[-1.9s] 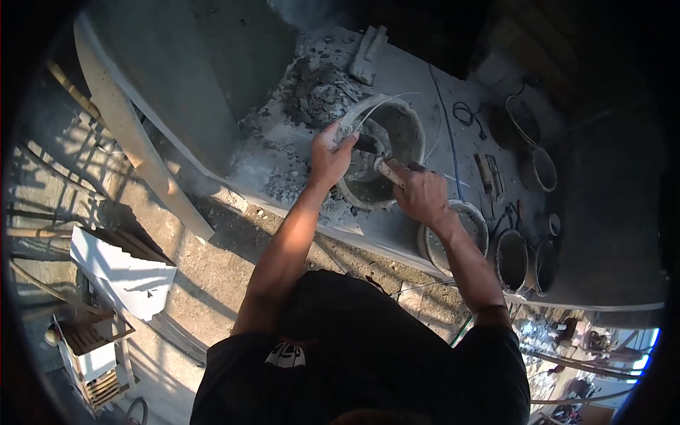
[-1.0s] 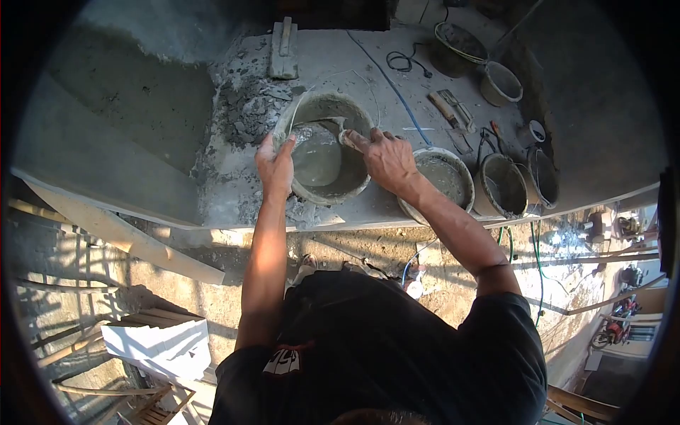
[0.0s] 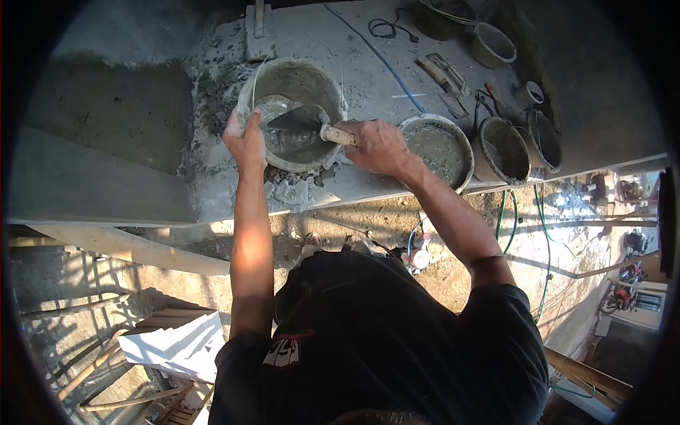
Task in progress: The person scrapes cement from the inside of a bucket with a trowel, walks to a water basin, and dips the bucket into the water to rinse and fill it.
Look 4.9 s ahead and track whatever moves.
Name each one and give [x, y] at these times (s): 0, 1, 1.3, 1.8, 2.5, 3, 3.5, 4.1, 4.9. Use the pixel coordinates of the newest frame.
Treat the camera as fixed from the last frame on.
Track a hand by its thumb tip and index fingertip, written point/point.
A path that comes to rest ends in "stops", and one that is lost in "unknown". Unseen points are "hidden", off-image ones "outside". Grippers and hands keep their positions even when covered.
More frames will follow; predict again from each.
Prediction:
pale cement-stained bucket with wire handle: [292, 115] [266, 103] [270, 103] [278, 99] [289, 100] [294, 90] [291, 86] [287, 88] [255, 99]
pointed trowel with white handle: [316, 127] [369, 128] [368, 132] [335, 123] [298, 127] [307, 103] [301, 99] [304, 99] [302, 122]
left hand: [256, 110]/[249, 102] [250, 103]/[242, 88] [256, 105]/[250, 85] [254, 102]/[248, 85] [258, 97]/[247, 92] [261, 90]/[251, 87] [258, 86]/[252, 79] [254, 91]/[248, 84] [270, 103]/[254, 80]
right hand: [354, 150]/[342, 129] [385, 162]/[389, 139] [385, 166]/[388, 143] [355, 157]/[356, 132] [314, 143]/[317, 142] [324, 132]/[320, 119] [325, 124]/[312, 106] [323, 126]/[310, 107] [315, 133]/[302, 118]

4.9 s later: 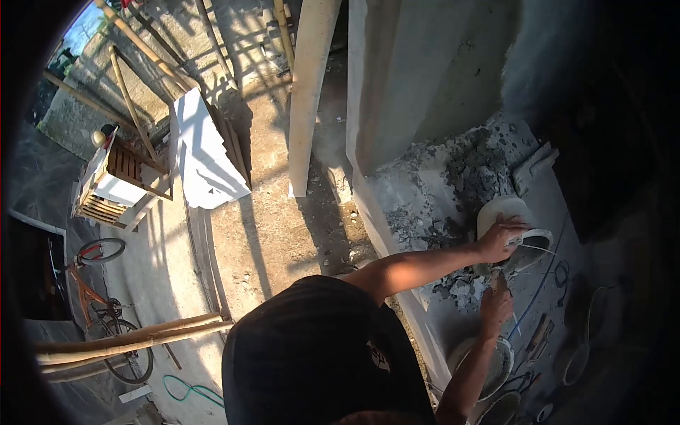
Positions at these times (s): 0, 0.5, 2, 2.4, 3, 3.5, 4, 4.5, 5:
pale cement-stained bucket with wire handle: [514, 234] [506, 235] [513, 247] [511, 243] [514, 246] [513, 243] [505, 238] [512, 247] [510, 259]
pointed trowel with white handle: [499, 275] [501, 276] [498, 287] [487, 287] [502, 284] [491, 282] [492, 288] [491, 284] [519, 300]
left hand: [512, 247]/[530, 230] [508, 257]/[524, 241] [512, 270]/[531, 256] [509, 265]/[529, 249] [512, 267]/[530, 249] [511, 263]/[532, 246] [504, 257]/[523, 237] [508, 262]/[527, 246] [513, 237]/[516, 226]
right hand: [493, 289]/[502, 273] [492, 297]/[504, 284] [490, 304]/[503, 292] [484, 302]/[496, 287] [493, 304]/[507, 291] [485, 296]/[497, 285] [484, 306]/[498, 291] [483, 302]/[496, 288] [498, 326]/[515, 316]

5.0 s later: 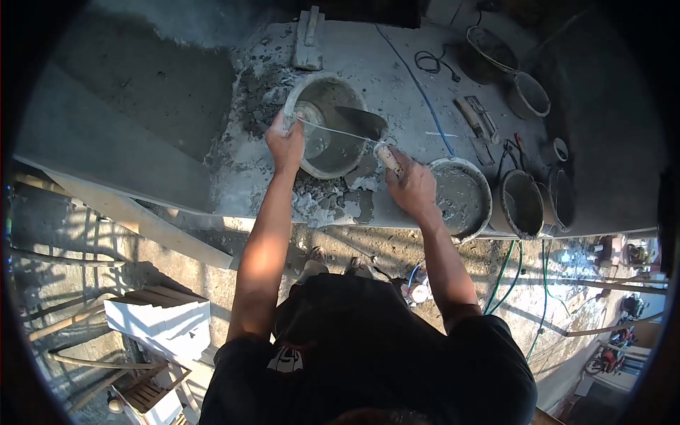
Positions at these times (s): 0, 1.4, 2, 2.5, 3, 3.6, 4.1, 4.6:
pale cement-stained bucket with wire handle: [326, 125] [323, 90] [313, 106] [317, 116] [323, 117] [330, 95] [334, 86] [321, 70]
pointed trowel with white handle: [375, 136] [375, 154] [349, 146] [348, 132] [333, 140] [367, 152] [366, 154] [380, 176]
left hand: [301, 114]/[296, 105] [304, 118]/[322, 96] [291, 99]/[290, 84] [312, 104]/[309, 89] [319, 108]/[318, 95] [324, 93]/[325, 80] [328, 84]/[328, 73] [297, 57]/[291, 54]
right hand: [390, 173]/[394, 148] [379, 195]/[389, 169] [354, 180]/[374, 173] [355, 161]/[362, 152] [343, 165]/[342, 148] [371, 188]/[378, 166] [372, 191]/[379, 169] [375, 214]/[387, 195]

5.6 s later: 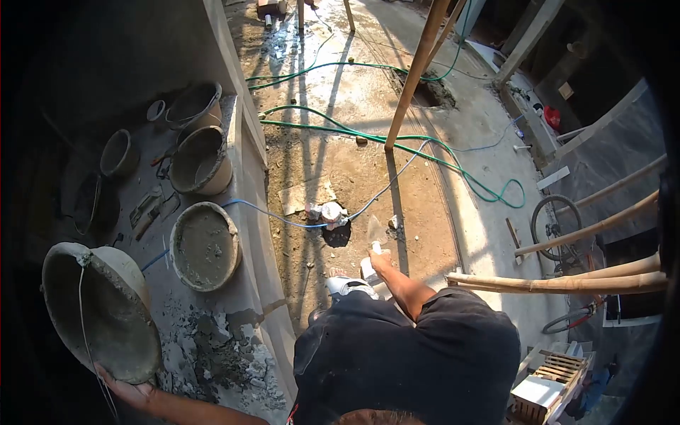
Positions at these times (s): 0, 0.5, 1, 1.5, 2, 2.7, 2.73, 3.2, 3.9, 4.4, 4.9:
pale cement-stained bucket with wire handle: [103, 311] [226, 159] [299, 119] [305, 108] [296, 69] [325, 36] [327, 34] [376, 9] outside outside outside
pointed trowel with white handle: [375, 238] [405, 226] [437, 275] [425, 191] [383, 56] [386, 36] [386, 33] [397, 9] outside outside [436, 12]
left hand: [95, 364]/[98, 352] [176, 175]/[175, 173] [267, 119]/[261, 121] [290, 105]/[284, 109] [285, 67]/[278, 71] [319, 30]/[311, 34] [320, 28]/[313, 32] [365, 5]/[362, 7] outside outside outside
right hand: [370, 253]/[376, 257] [400, 243]/[404, 247] [429, 274]/[429, 278] [418, 199]/[420, 205] [380, 63]/[381, 65] [383, 39]/[385, 42] [384, 36]/[385, 39] [393, 9]/[392, 12] outside/[409, 1] outside [431, 11]/[431, 13]

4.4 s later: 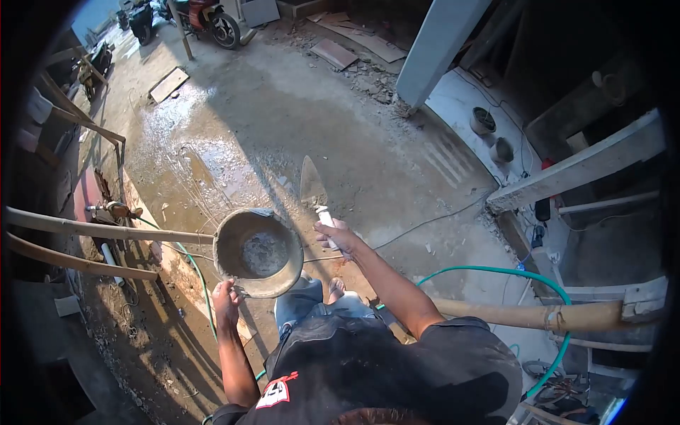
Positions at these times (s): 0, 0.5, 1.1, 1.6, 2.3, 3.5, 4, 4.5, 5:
pale cement-stained bucket with wire handle: [258, 253] [218, 128] [228, 57] [239, 18] outside outside outside outside outside
pointed trowel with white handle: [318, 200] [387, 173] [351, 49] [331, 29] outside outside outside stops
left hand: [230, 280]/[229, 282] [200, 144]/[202, 148] [217, 62]/[218, 66] [229, 22]/[230, 24] outside outside outside outside outside
right hand: [317, 224]/[317, 225] [373, 177]/[375, 184] [342, 53]/[345, 58] [322, 31]/[325, 34] outside outside outside stops

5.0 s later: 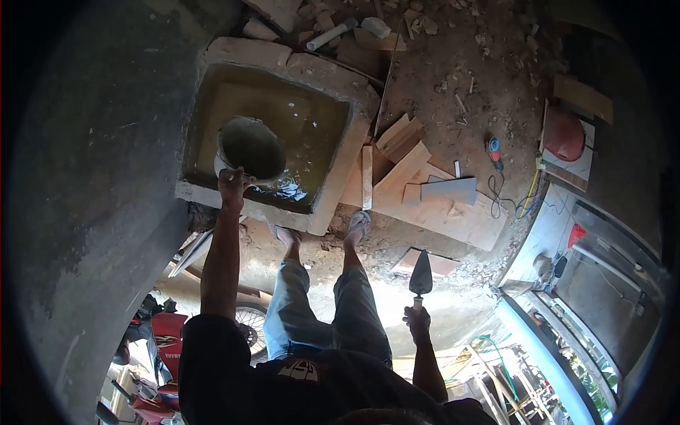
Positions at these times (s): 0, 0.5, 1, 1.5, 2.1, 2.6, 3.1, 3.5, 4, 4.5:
pale cement-stained bucket with wire handle: [251, 152] [263, 63] outside [221, 126] [270, 140] [248, 81] outside [273, 104] [296, 136] [301, 143]
left hand: [242, 167]/[236, 171] [265, 78]/[254, 77] [262, 10]/outside [228, 137]/[222, 139] [245, 164]/[242, 164] [237, 106]/[231, 103] [244, 15]/[246, 1] [261, 121]/[254, 125] [298, 158]/[293, 154] [306, 169]/[302, 165]

